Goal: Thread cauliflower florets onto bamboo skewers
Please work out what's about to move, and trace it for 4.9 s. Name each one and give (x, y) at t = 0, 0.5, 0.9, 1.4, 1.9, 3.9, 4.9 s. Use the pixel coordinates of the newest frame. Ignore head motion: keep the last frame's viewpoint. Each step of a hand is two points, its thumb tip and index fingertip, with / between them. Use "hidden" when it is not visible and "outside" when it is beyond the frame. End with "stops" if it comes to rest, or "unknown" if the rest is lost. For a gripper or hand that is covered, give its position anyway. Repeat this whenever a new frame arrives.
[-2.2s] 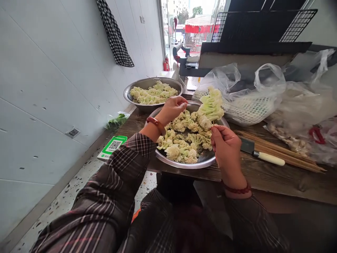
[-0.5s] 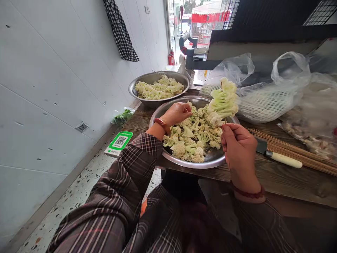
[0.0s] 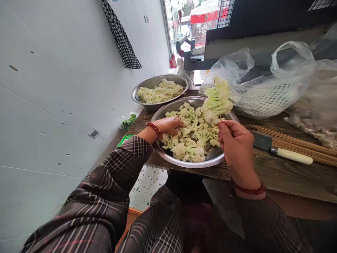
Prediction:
bamboo skewer loaded with cauliflower: (216, 103) (218, 103) (216, 104) (216, 103) (219, 100) (218, 101) (202, 111)
left hand: (175, 133)/(183, 131) (181, 109)/(185, 107) (184, 119)/(189, 115) (185, 128)/(188, 130) (198, 138)/(199, 140) (199, 119)/(199, 118) (180, 90)/(178, 90)
right hand: (219, 123)/(217, 126) (218, 124)/(216, 126) (218, 125)/(218, 128) (218, 123)/(218, 126) (220, 122)/(219, 125) (220, 121)/(217, 125) (209, 128)/(209, 130)

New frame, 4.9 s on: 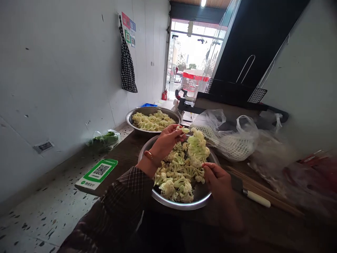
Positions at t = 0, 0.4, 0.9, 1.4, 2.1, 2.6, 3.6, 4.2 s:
bamboo skewer loaded with cauliflower: (197, 150) (197, 148) (195, 149) (191, 152) (186, 153) (192, 159) (199, 161) (198, 162)
small cauliflower floret: (183, 131) (185, 133) (185, 133) (183, 133) (181, 136) (189, 140) (193, 141) (193, 139)
left hand: (185, 130)/(182, 129) (187, 132)/(182, 130) (188, 133)/(182, 131) (187, 134)/(182, 131) (185, 136)/(182, 134) (193, 142)/(192, 140) (197, 143)/(192, 138) (195, 142)/(190, 137)
right hand: (203, 166)/(201, 167) (202, 166)/(200, 168) (201, 167)/(198, 169) (197, 169)/(195, 172) (195, 169)/(193, 173) (189, 145)/(192, 135) (200, 147)/(198, 145) (200, 147)/(198, 146)

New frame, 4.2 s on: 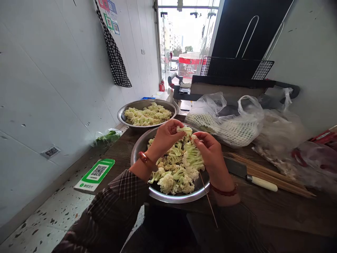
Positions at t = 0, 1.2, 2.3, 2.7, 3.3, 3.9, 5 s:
bamboo skewer loaded with cauliflower: (193, 155) (194, 156) (187, 154) (186, 150) (191, 147) stops
left hand: (188, 134)/(183, 129) (192, 138)/(187, 135) (186, 137)/(182, 135) (182, 133)/(179, 131) (182, 132)/(181, 131) (184, 134)/(183, 133) (187, 132)/(187, 135)
right hand: (194, 139)/(193, 137) (195, 140)/(195, 137) (195, 140)/(194, 133) (190, 170)/(189, 172) (198, 165)/(192, 165) (198, 165)/(195, 174) (199, 166)/(195, 164)

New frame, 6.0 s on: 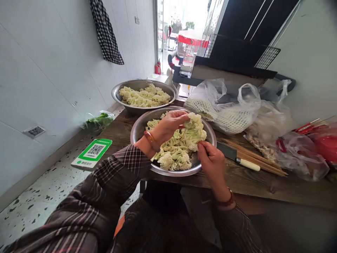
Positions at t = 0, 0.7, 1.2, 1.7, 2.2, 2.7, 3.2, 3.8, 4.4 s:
bamboo skewer loaded with cauliflower: (194, 132) (193, 129) (211, 108) (188, 105) (142, 70) (145, 88) stops
left hand: (192, 118)/(189, 123) (186, 113)/(187, 117) (211, 156)/(203, 158) (198, 144)/(190, 146) (158, 95)/(151, 95) (157, 97)/(153, 97) (149, 93)/(151, 91) (170, 110)/(170, 108) (194, 120)/(192, 117)
right hand: (198, 145)/(194, 149) (199, 145)/(197, 145) (207, 130)/(206, 134) (203, 135)/(201, 130) (220, 157)/(219, 154) unknown

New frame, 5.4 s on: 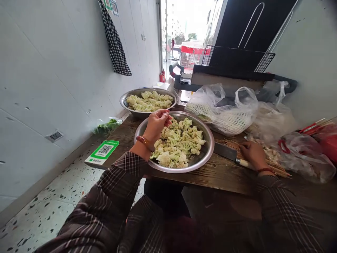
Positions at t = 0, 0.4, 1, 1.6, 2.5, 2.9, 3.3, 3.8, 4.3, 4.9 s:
thin bamboo skewer: hidden hidden hidden (207, 174) (202, 173) (203, 170) (199, 167) (201, 162) stops
green-stemmed cauliflower floret: hidden hidden hidden (176, 131) (178, 123) (185, 125) (181, 124) (183, 124) (184, 127) (184, 129)
left hand: (169, 115)/(170, 113) (170, 115)/(171, 114) (174, 117)/(174, 116) (173, 132)/(178, 132) (175, 120)/(174, 120) (182, 124)/(179, 123) (179, 122)/(175, 124) (180, 124)/(176, 125) (182, 129)/(178, 129) (182, 130)/(179, 131)

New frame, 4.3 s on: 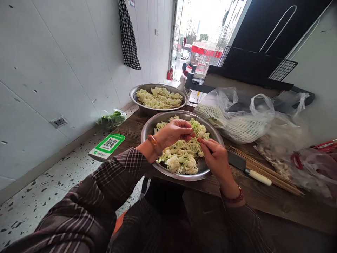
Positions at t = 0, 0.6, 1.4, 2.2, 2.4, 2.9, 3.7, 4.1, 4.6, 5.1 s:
thin bamboo skewer: (213, 167) (212, 168) (201, 146) (201, 141) (201, 140) (205, 147) (206, 152) (211, 154) (212, 155) (214, 162)
green-stemmed cauliflower floret: (198, 129) (198, 131) (199, 134) (196, 126) (197, 126) (203, 133) (200, 128) (205, 131) stops
left hand: (196, 131)/(192, 130) (196, 131)/(192, 132) (197, 136)/(194, 137) (192, 124)/(190, 126) (195, 125)/(193, 130) (201, 134)/(198, 141) (200, 123)/(193, 133) (204, 129)/(197, 139) (189, 130)/(190, 131) (180, 140)/(179, 141)
right hand: (201, 144)/(194, 142) (201, 145)/(194, 143) (201, 145)/(195, 145) (199, 144)/(195, 144) (201, 144)/(195, 143) (201, 141)/(201, 152) (200, 142)/(194, 138) (203, 141)/(198, 148) (207, 137)/(200, 138) (205, 138)/(198, 140)

